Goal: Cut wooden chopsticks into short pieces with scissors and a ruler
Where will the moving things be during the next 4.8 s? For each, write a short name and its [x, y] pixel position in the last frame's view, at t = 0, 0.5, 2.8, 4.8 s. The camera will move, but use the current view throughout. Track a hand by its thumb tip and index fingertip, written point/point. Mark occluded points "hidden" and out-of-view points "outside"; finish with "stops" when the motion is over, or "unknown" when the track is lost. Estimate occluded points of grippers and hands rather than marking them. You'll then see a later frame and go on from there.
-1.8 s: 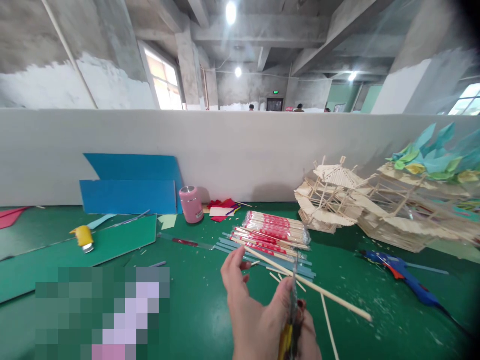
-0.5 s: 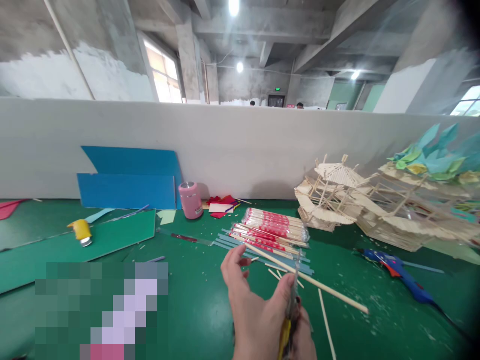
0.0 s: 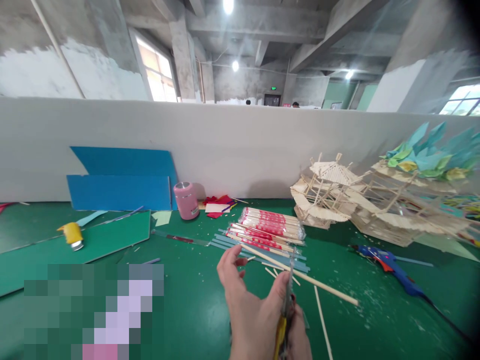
scissors with red and yellow handles: hidden [285, 315] [302, 298] hidden
shorter wooden chopstick piece: [289, 269] [289, 269] [311, 252] hidden
left hand: [276, 269]/[242, 248] [276, 269]/[242, 247] [286, 276]/[288, 257] [278, 252]/[265, 232]

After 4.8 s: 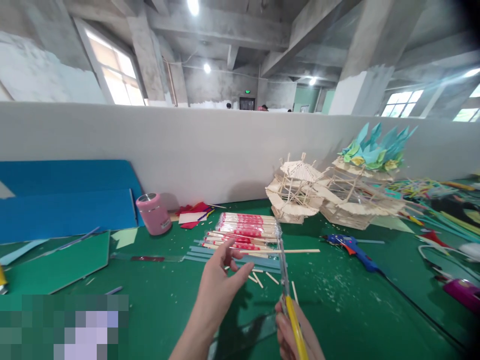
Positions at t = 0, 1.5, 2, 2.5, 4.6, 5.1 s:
scissors with red and yellow handles: hidden hidden [275, 315] [286, 353] [292, 355] [293, 358]
shorter wooden chopstick piece: hidden hidden [270, 259] [271, 285] [274, 295] [272, 294]
left hand: [251, 260]/[238, 239] [272, 283]/[274, 291] [256, 269]/[262, 260] [261, 298]/[264, 298] [262, 307]/[266, 323] [259, 309]/[266, 316]

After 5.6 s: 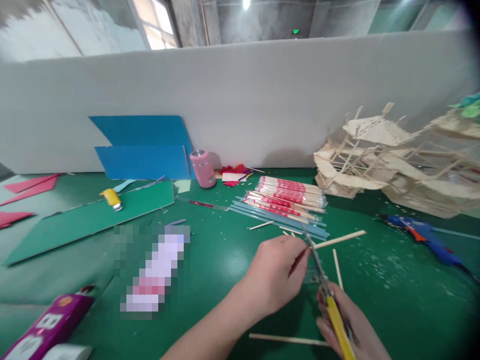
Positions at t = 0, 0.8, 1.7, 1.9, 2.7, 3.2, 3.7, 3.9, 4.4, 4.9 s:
scissors with red and yellow handles: [330, 300] [326, 297] [378, 289] [385, 288] [425, 286] stops
shorter wooden chopstick piece: [318, 246] [317, 246] [300, 220] [309, 231] [311, 237] [302, 231] [299, 228] [296, 227] [300, 226] [301, 231]
left hand: [305, 255]/[308, 271] [308, 250]/[306, 266] [298, 229]/[299, 242] [306, 237]/[311, 249] [302, 243]/[305, 251] [293, 238]/[296, 246] [288, 236]/[294, 239] [288, 233]/[293, 240] [301, 227]/[303, 242] [301, 224]/[303, 229]
right hand: [315, 314]/[314, 293] [314, 307]/[313, 288] [364, 297]/[366, 280] unknown

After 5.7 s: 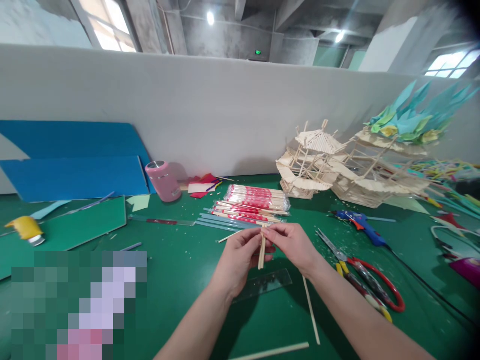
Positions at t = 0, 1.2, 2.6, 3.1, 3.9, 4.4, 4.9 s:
shorter wooden chopstick piece: [263, 248] [274, 252] [271, 256] [266, 248] [244, 233] [252, 240] [265, 251]
long wooden chopstick: [308, 295] [308, 295] [308, 295] [308, 295] [318, 288] [312, 284] [277, 285]
left hand: [269, 235]/[272, 232] [279, 243]/[283, 254] [278, 245]/[281, 256] [274, 239]/[275, 248] [248, 224]/[249, 229] [259, 231]/[260, 239] [274, 242]/[274, 252]
right hand: [264, 229]/[265, 243] [274, 234]/[274, 248] [273, 236]/[267, 227] [301, 249]/[307, 261] [313, 270]/[307, 270] [306, 261]/[301, 263] [273, 255]/[275, 246]

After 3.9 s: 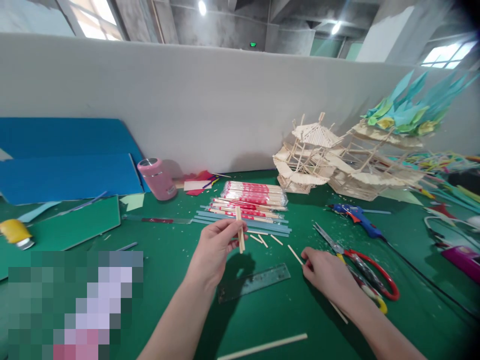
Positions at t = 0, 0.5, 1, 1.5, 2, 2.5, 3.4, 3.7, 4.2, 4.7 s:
shorter wooden chopstick piece: [241, 230] [249, 236] [262, 247] [264, 248] [266, 249] [264, 247] [270, 256] [270, 254] stops
long wooden chopstick: [316, 281] [310, 278] [274, 282] [270, 283] [270, 284] [268, 282] [275, 289] [273, 289] [274, 288] [277, 286]
left hand: [244, 221]/[246, 225] [255, 227]/[257, 235] [271, 238]/[271, 248] [272, 240]/[272, 248] [274, 241]/[275, 250] [273, 239]/[272, 247] [279, 242]/[277, 256] [279, 242]/[277, 253] [279, 241]/[277, 256] [282, 243]/[282, 254]
right hand: [310, 264]/[304, 264] [303, 255]/[299, 258] [270, 251]/[272, 242] [267, 256]/[275, 240] [269, 257]/[275, 242] [269, 254]/[274, 242] [270, 235]/[279, 249] [270, 234]/[278, 247] [270, 234]/[280, 247] [273, 233]/[283, 246]

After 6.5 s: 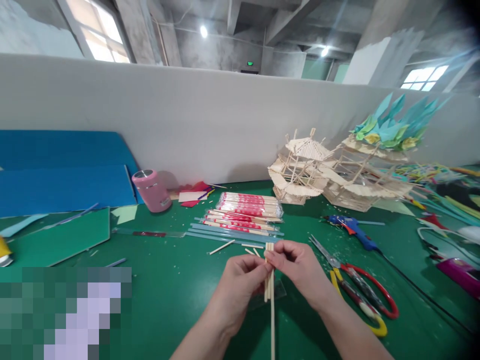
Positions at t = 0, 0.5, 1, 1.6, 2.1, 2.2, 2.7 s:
shorter wooden chopstick piece: [268, 272] [272, 276] [270, 296] [259, 282] [259, 293] [258, 295] hidden
long wooden chopstick: [272, 305] [278, 314] [285, 333] [285, 315] [284, 324] [284, 323] [299, 348]
left hand: [276, 261]/[273, 278] [281, 265]/[278, 280] [279, 286]/[274, 299] [269, 277]/[267, 290] [270, 289]/[270, 302] [271, 294]/[271, 304] [271, 327]/[279, 315]
right hand: [267, 253]/[277, 265] [270, 255]/[284, 268] [260, 273]/[270, 281] [270, 310]/[278, 320] [271, 325]/[291, 332] [271, 326]/[291, 333] [275, 338]/[293, 344]

